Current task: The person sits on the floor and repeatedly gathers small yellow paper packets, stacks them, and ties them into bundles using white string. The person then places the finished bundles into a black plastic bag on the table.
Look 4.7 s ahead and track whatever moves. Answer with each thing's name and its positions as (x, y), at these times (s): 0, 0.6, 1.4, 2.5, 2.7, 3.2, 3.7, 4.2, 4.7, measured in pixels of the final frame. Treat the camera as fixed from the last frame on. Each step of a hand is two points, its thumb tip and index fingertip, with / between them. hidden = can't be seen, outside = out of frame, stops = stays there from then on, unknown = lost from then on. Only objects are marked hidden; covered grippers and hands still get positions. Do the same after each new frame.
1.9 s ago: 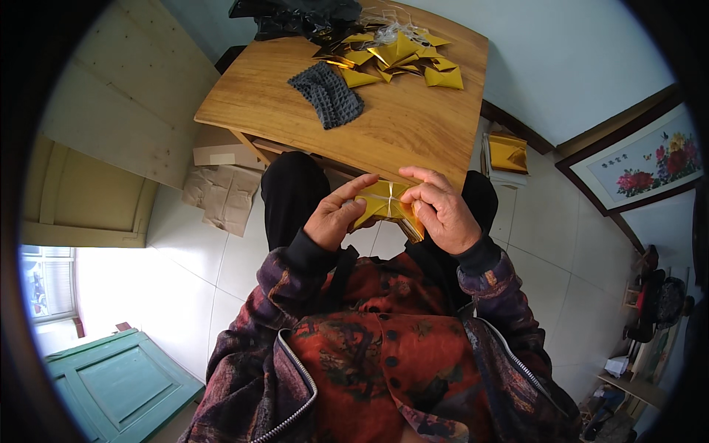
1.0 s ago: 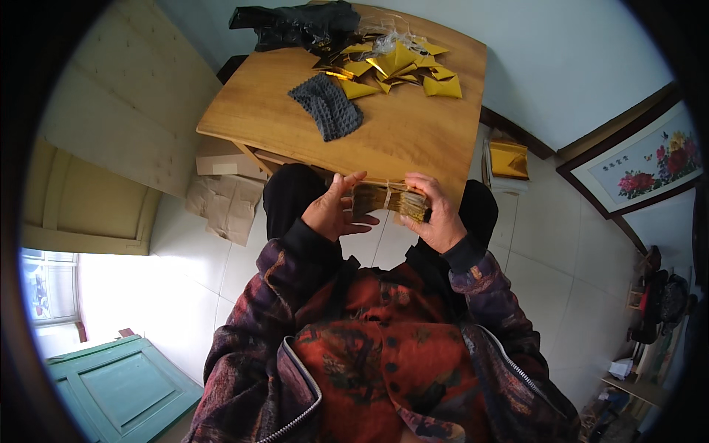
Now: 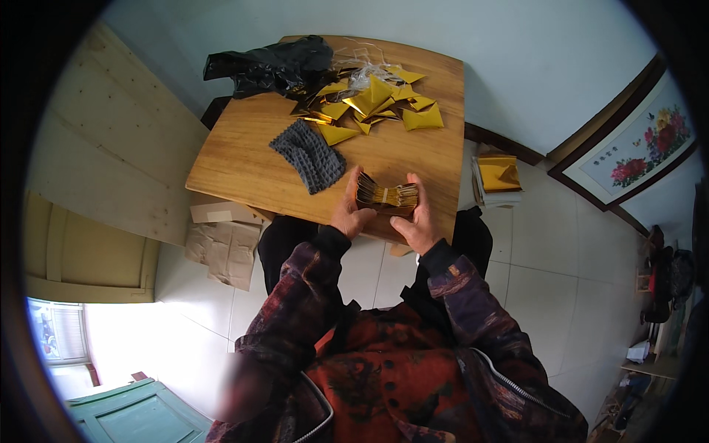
left hand: (371, 213)/(359, 166) (370, 214)/(363, 169) (374, 225)/(361, 173) (364, 212)/(366, 190) (366, 212)/(364, 196) (367, 213)/(365, 192) (367, 224)/(343, 172) (379, 213)/(366, 179) (381, 206)/(366, 187)
right hand: (395, 218)/(412, 175) (390, 217)/(409, 174) (390, 224)/(411, 183) (398, 214)/(400, 192) (397, 214)/(399, 195) (398, 212)/(399, 192) (404, 217)/(417, 175) (376, 221)/(372, 182) (379, 222)/(373, 183)

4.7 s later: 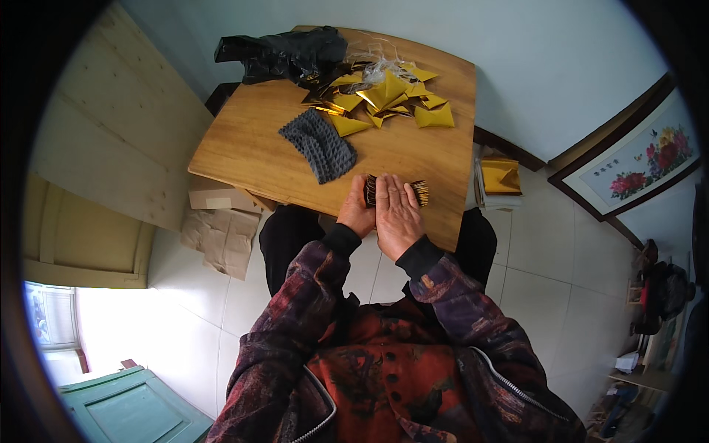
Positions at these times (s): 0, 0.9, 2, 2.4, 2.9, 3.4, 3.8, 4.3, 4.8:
tied bundle of gold paper packets: (395, 193) (392, 195) (391, 195) (390, 195) (388, 216) (382, 217) (380, 217) (380, 218) (383, 202)
left hand: (389, 200)/(376, 180) (372, 209)/(374, 180) (374, 206)/(373, 189) (380, 209)/(375, 183) (329, 197)/(362, 204) (315, 217)/(350, 216) (316, 223)/(350, 216) (361, 254)/(354, 213) (387, 230)/(375, 205)
right hand: (386, 216)/(384, 177) (414, 217)/(428, 172) (404, 209)/(410, 188) (404, 209)/(409, 189) (414, 211)/(405, 217) (414, 216)/(394, 220) (415, 218)/(389, 223) (413, 227)/(393, 216) (404, 227)/(399, 203)

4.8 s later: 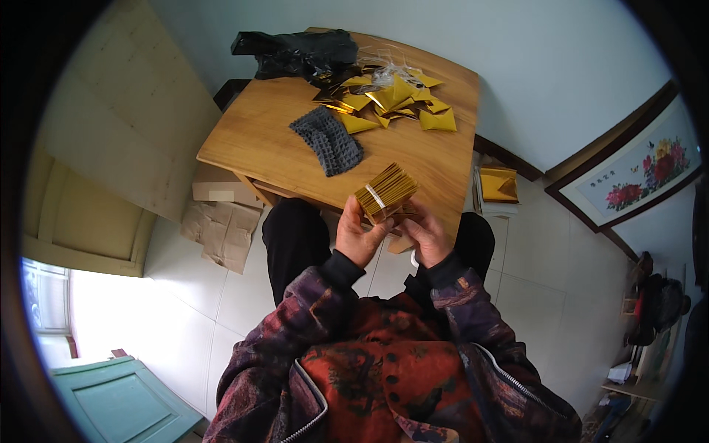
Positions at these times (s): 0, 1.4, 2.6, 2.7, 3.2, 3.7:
tied bundle of gold paper packets: (387, 196) (410, 182) (272, 152) (265, 140) (271, 103) (266, 100)
left hand: (390, 222)/(380, 198) (416, 216)/(403, 157) (256, 150)/(260, 158) (248, 139)/(252, 147) (253, 100)/(257, 109) (240, 124)/(238, 129)
right hand: (406, 221)/(402, 198) (390, 207)/(389, 191) (414, 209)/(419, 184) (413, 213)/(418, 187) (408, 225)/(408, 200) (408, 223)/(407, 201)

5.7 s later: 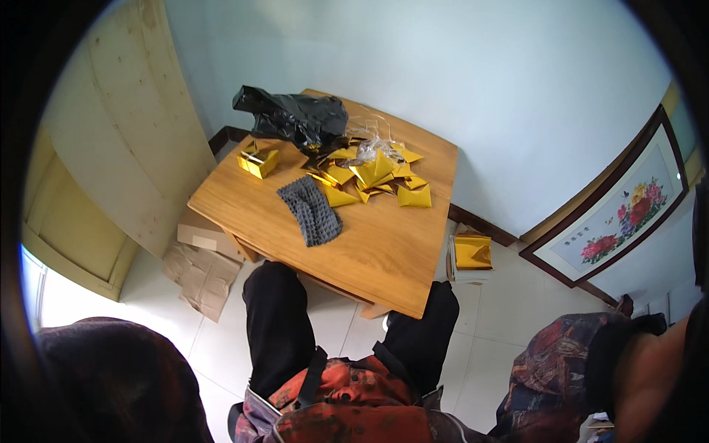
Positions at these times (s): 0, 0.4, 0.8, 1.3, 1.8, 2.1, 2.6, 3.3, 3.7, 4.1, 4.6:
untied stack of gold paper packets: hidden hidden hidden hidden hidden (331, 171) (324, 177) (347, 215) (336, 237) (318, 245) (324, 256)
folded gold paper packet: (414, 196) (414, 196) (414, 196) (414, 196) (415, 206) (412, 217) (392, 228) (371, 213) hidden hidden hidden
folded gold paper packet: (338, 197) (338, 197) (338, 197) (338, 197) (338, 197) (338, 197) (338, 197) (338, 197) (338, 197) (346, 209) (344, 244)

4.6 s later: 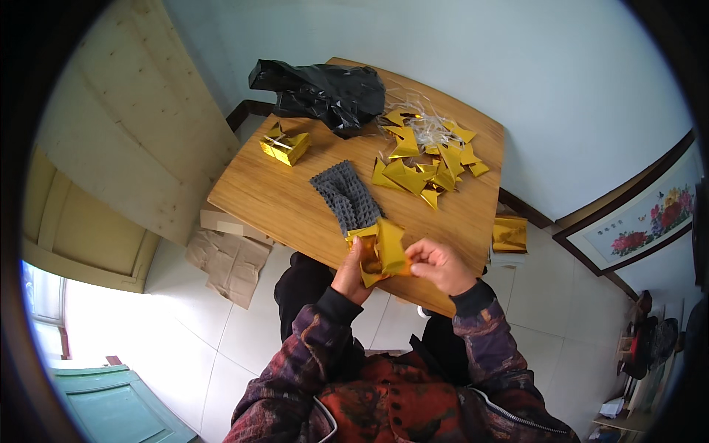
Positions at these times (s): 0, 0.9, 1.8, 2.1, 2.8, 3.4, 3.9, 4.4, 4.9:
untied stack of gold paper packets: (367, 255) (360, 247) (358, 250) (359, 247) (358, 248) (370, 219) (361, 214) (358, 204) (371, 212)
folded gold paper packet: (382, 176) (382, 176) (381, 179) (388, 204) (390, 238) hidden hidden hidden hidden
folded gold paper packet: (403, 142) (403, 142) (403, 142) (403, 142) (403, 142) (403, 142) (386, 160) (364, 195) hidden
left hand: (355, 238)/(378, 237) (362, 239)/(371, 234) (357, 248)/(366, 239) (358, 239)/(367, 235) (357, 236)/(367, 236) (376, 221)/(380, 206) (367, 213)/(371, 202) (375, 213)/(379, 199) (377, 216)/(382, 200)
right hand: (413, 268)/(407, 257) (406, 202)/(412, 178) (393, 196)/(394, 172) (394, 225)/(400, 201) (398, 237)/(401, 216) (398, 194)/(399, 171) (397, 159)/(392, 146) (369, 231)/(377, 207) (445, 183)/(465, 162)

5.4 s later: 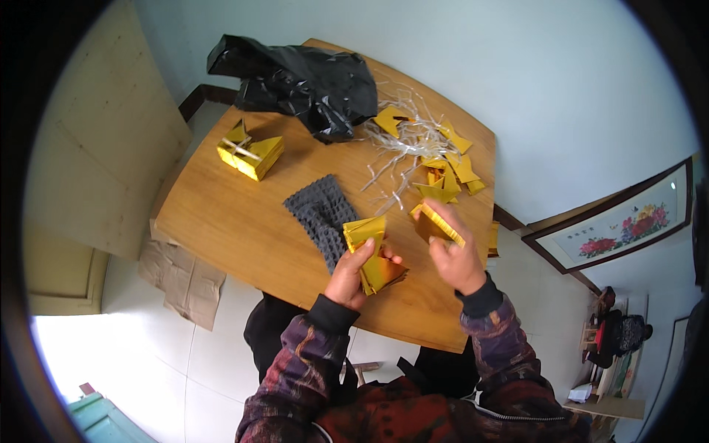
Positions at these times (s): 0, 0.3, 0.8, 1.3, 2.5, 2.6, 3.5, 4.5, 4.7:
untied stack of gold paper packets: (373, 254) (383, 262) (358, 244) (361, 246) (365, 251) (364, 249) (370, 252) stops
folded gold paper packet: (436, 225) (389, 262) hidden hidden hidden hidden hidden hidden hidden
folded gold paper packet: hidden hidden hidden hidden hidden hidden (446, 187) (394, 249) (384, 246)
left hand: (370, 239)/(387, 234) (357, 242)/(388, 236) (370, 254)/(370, 233) (366, 246)/(371, 232) (367, 261)/(374, 236) (367, 260)/(374, 236) (374, 268)/(379, 238) (374, 245)/(384, 235) (380, 255)/(379, 230)
right hand: (431, 238)/(427, 207) (392, 272)/(381, 265) (436, 231)/(441, 207) (436, 236)/(439, 230) (454, 201)/(445, 177) (450, 198)/(437, 179) (410, 249)/(416, 218) (419, 273)/(410, 243) (396, 287)/(382, 259)

